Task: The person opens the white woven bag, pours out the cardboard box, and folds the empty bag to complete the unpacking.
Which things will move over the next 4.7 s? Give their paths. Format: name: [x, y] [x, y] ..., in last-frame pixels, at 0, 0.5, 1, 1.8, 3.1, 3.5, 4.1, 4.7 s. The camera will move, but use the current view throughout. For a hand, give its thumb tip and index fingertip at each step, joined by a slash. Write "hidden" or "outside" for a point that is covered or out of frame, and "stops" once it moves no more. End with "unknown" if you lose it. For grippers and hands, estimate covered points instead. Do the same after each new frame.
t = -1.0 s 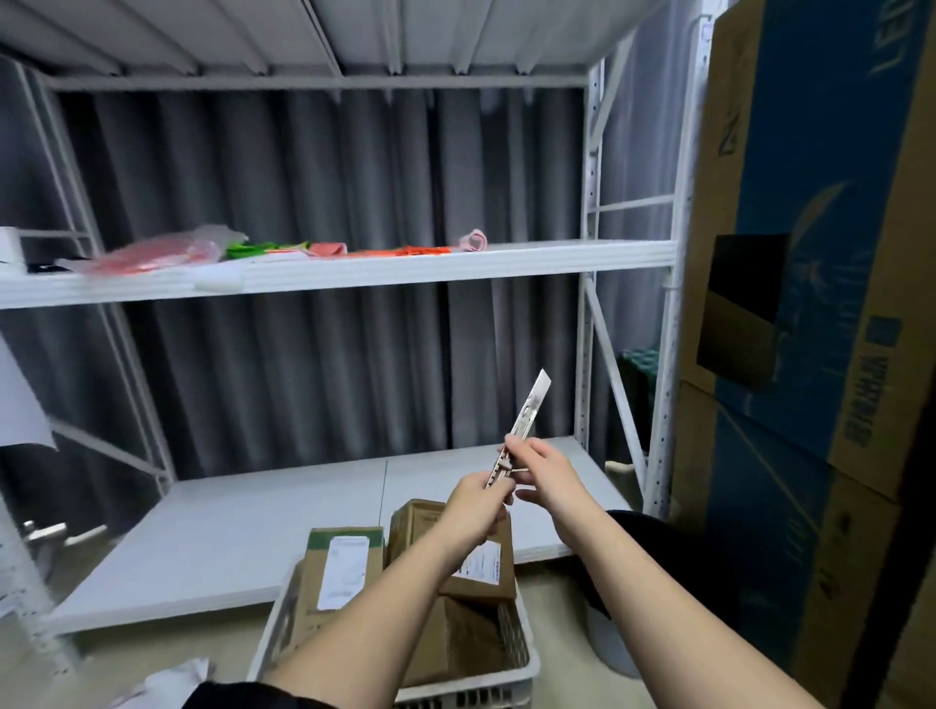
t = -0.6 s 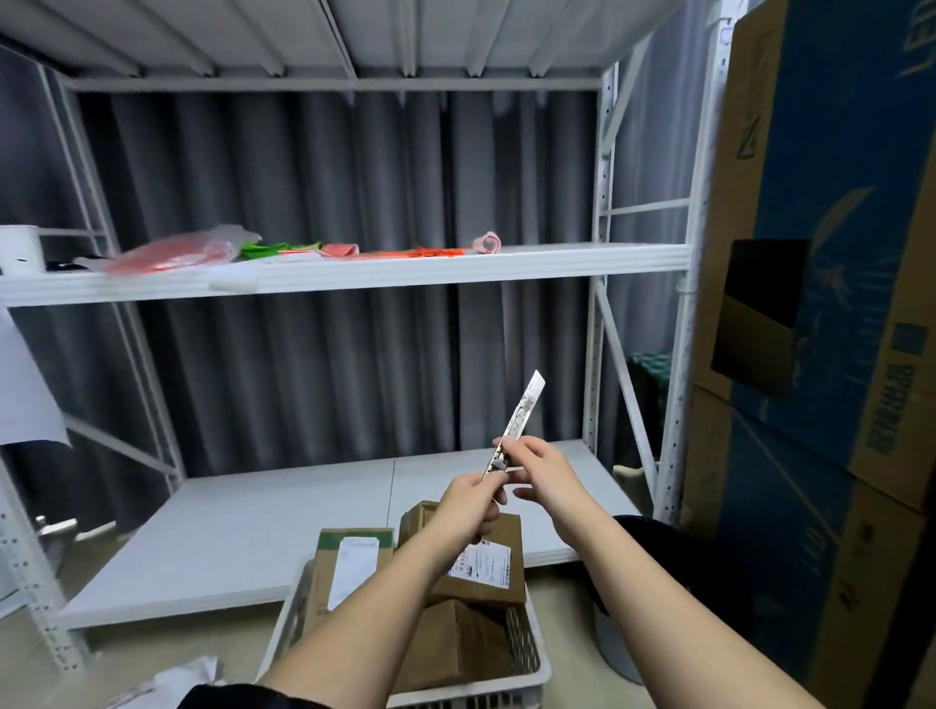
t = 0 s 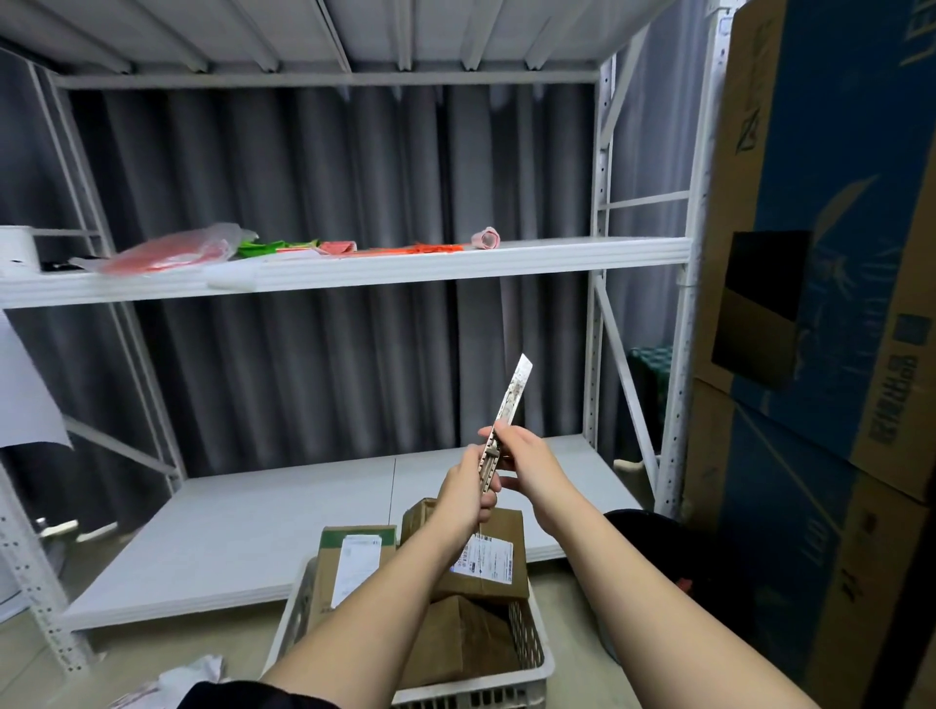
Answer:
metal utility knife: [502, 425] [507, 432] [499, 438] [499, 419] [484, 434] [501, 437] [523, 450] [568, 497]
left hand: [480, 448]/[500, 471] [483, 451]/[501, 479] [483, 447]/[490, 490] [470, 447]/[500, 460] [464, 437]/[494, 458] [498, 484]/[509, 484] [522, 500]/[537, 511] [558, 520]/[549, 508]
right hand: [495, 421]/[476, 436] [505, 427]/[487, 430] [491, 436]/[478, 445] [490, 415]/[475, 416] [464, 458]/[461, 439] [489, 453]/[488, 459] [505, 483]/[493, 489] [572, 518]/[562, 517]

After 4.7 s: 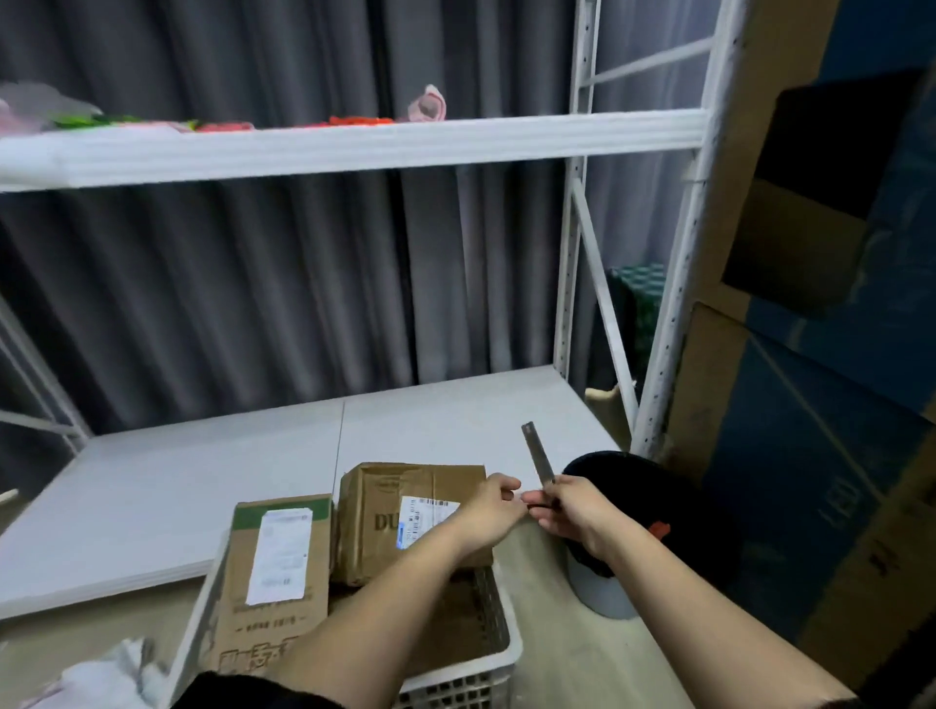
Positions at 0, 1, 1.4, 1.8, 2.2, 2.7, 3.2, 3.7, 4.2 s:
metal utility knife: [541, 463] [508, 482] [514, 505] [520, 528] [525, 550] [525, 565] [523, 522] [520, 478] [509, 480]
left hand: [529, 500]/[518, 480] [509, 496]/[507, 475] [507, 497]/[500, 471] [513, 511]/[507, 486] [511, 516]/[503, 503] [516, 517]/[506, 499] [515, 522]/[504, 504] [523, 511]/[510, 495] [511, 492]/[521, 497]
right hand: [546, 489]/[534, 487] [511, 507]/[508, 513] [505, 508]/[507, 500] [521, 547]/[520, 543] [536, 565]/[536, 556] [539, 587]/[536, 577] [538, 562]/[536, 563] [523, 454]/[529, 468] [517, 481]/[513, 489]

